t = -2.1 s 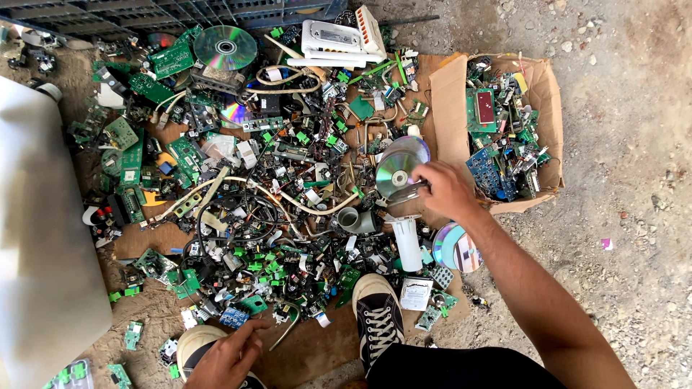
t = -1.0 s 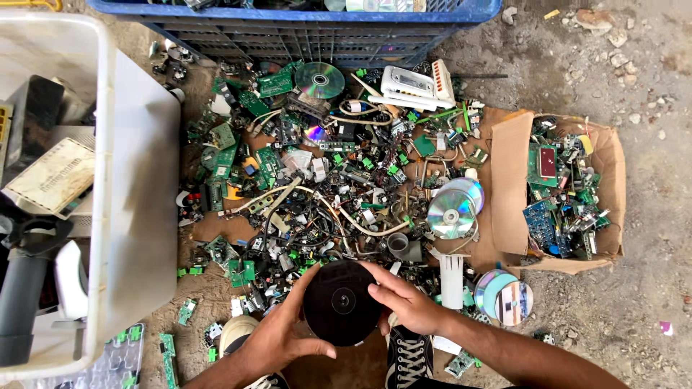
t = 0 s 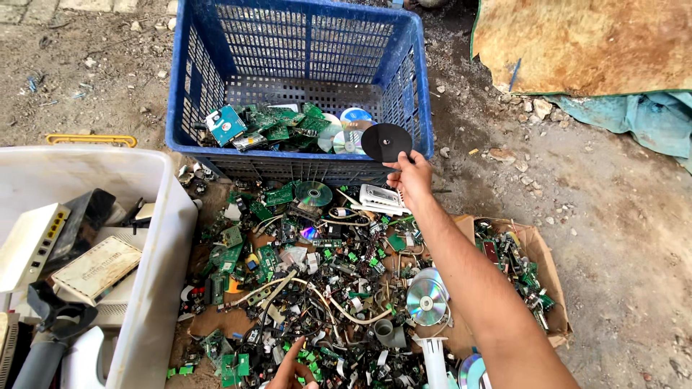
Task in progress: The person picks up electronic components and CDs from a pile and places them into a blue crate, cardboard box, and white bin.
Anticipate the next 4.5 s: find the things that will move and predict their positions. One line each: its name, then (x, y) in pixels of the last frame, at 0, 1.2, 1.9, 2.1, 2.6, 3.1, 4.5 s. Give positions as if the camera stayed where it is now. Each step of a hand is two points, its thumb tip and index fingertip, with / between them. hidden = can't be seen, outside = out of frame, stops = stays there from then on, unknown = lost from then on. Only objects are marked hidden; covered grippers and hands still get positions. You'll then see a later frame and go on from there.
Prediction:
long narrow green circuit board with slot: hidden hidden hidden hidden (339, 271) (347, 277) (330, 388)
left hand: (317, 379)/(300, 338) outside/(317, 385) outside outside outside outside outside/(312, 388)
right hand: (400, 154)/(407, 149) outside/(355, 386) (349, 279)/(345, 264) (341, 276)/(348, 267) (345, 283)/(351, 271) (348, 287)/(346, 259) (337, 355)/outside

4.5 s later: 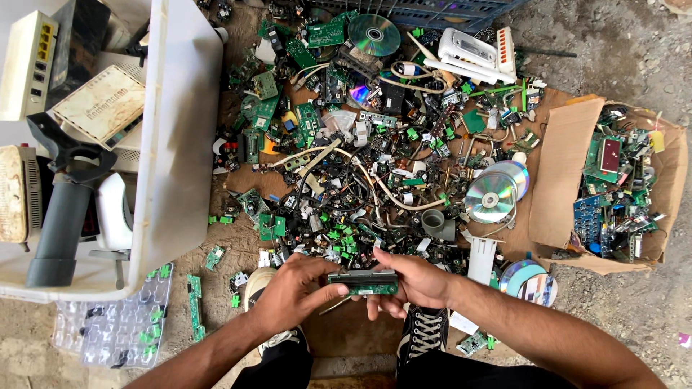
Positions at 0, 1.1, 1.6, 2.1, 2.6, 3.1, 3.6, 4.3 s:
long narrow green circuit board with slot: (363, 282) (365, 273) (569, 190) (664, 192) (643, 197) stops
small dark electronic component: hidden hidden hidden hidden hidden (438, 174) (440, 181) (381, 284)
left hand: (345, 292)/(344, 276) (339, 289)/(333, 254) (309, 267)/(311, 254) (333, 278)/(332, 259) (346, 287)/(347, 268) (343, 291)/(344, 276) (332, 294)/(335, 278) (361, 309)/(356, 248)
right hand: (376, 250)/(356, 298) (392, 275)/(387, 287) (581, 214)/(565, 213) (656, 212)/(653, 208) (559, 207)/(557, 200) (440, 189)/(435, 169) (433, 191)/(444, 175) (373, 294)/(369, 286)

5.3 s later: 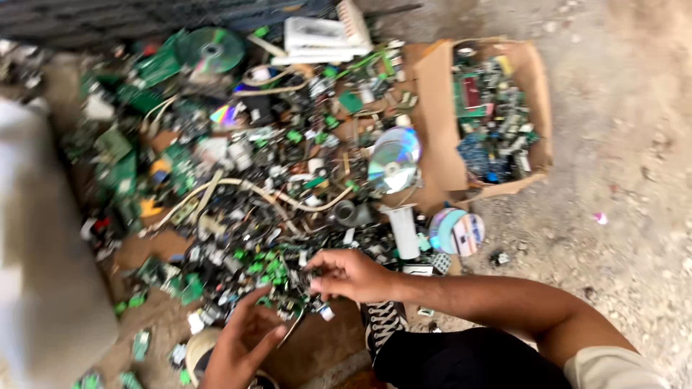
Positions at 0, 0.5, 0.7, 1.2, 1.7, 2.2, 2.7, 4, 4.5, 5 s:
small dark electronic component: (315, 274) (490, 119) hidden hidden hidden hidden hidden hidden hidden hidden
small metal connector piece: hidden hidden hidden hidden hidden hidden (319, 263) (391, 173) (528, 108) hidden
right hand: (315, 284)/(306, 271) (501, 115)/(492, 115) (521, 105)/(511, 108) (477, 135)/(471, 134) (351, 244)/(349, 246) (328, 251)/(315, 233) (318, 270)/(319, 261) (389, 181)/(389, 181) (527, 110)/(520, 118) (468, 142)/(464, 140)

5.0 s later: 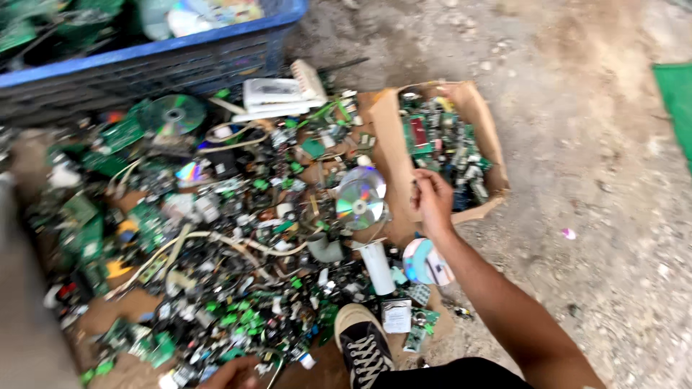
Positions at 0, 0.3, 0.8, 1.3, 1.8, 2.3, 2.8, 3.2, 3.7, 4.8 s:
black power adapter with cord: (222, 163) (222, 163) (222, 163) (216, 164) (204, 274) outside outside outside (205, 359) (210, 358)
left hand: (257, 374)/(258, 358) (247, 385)/(255, 370) outside outside outside/(185, 359) outside outside/(224, 382) outside/(213, 382) (204, 373)/(196, 359) (211, 376)/(211, 352)
right hand: (418, 175)/(415, 174) (385, 184)/(378, 185) (275, 195)/(275, 193) (211, 180)/(236, 174) (224, 284)/(222, 274) (236, 323)/(233, 333) (275, 324)/(262, 306) (249, 321)/(250, 320) (215, 327)/(205, 361) (211, 372)/(239, 356)

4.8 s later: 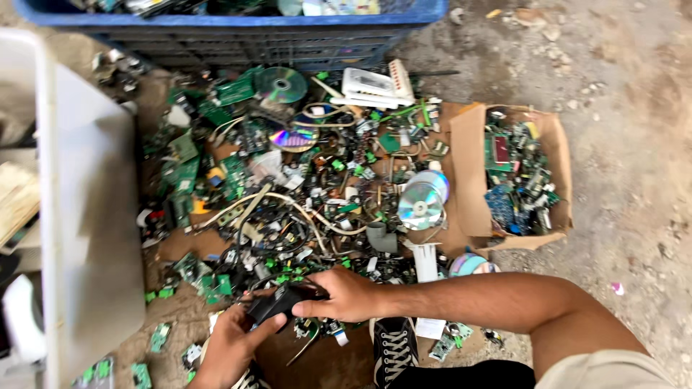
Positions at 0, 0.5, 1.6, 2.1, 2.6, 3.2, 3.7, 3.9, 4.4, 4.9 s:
black power adapter with cord: (277, 304) (365, 235) (356, 148) (180, 133) (25, 141) (33, 135) stops
green circuit board with white buttons: (190, 268) (190, 268) (190, 268) hidden hidden hidden hidden hidden (185, 264) (183, 283)
left hand: (282, 317)/(281, 298) (300, 311)/(305, 300) (272, 330)/(277, 323) (257, 333)/(269, 320) (249, 340)/(260, 331) (282, 360)/(289, 350) (208, 297)/(203, 270) (188, 297)/(202, 250) (207, 292)/(190, 272) (223, 308)/(219, 282)
right hand: (296, 310)/(315, 305) (387, 243)/(379, 252) (367, 163)/(368, 181) (170, 151)/(166, 164) outside/(16, 157) (321, 292)/(319, 290) (341, 298)/(335, 300) (338, 297)/(332, 299) (330, 295)/(323, 297) (326, 294)/(320, 297)

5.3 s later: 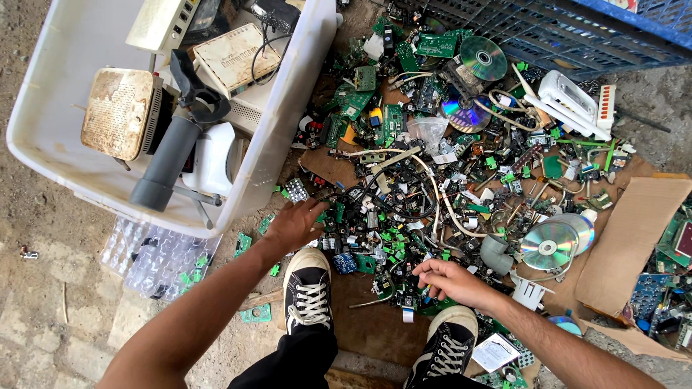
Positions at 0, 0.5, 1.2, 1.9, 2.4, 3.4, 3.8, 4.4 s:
small green circuit board with ports: hidden (327, 210) (399, 269) (638, 237) outside hidden hidden hidden
square green circuit board: (329, 210) (329, 210) (329, 210) (329, 210) (329, 210) (329, 210) (333, 205) (405, 252)
left hand: (320, 233)/(327, 205) (327, 236)/(327, 204) (399, 289)/(399, 257) (354, 260)/(355, 247) (339, 261)/(341, 247) (329, 223)/(331, 192) (337, 223)/(330, 199) (395, 248)/(398, 267)
right hand: (424, 276)/(414, 276) (423, 277)/(414, 276) (413, 273)/(404, 264) (646, 243)/(630, 240) outside (538, 238)/(532, 233) (518, 241)/(509, 236) (459, 273)/(443, 267)

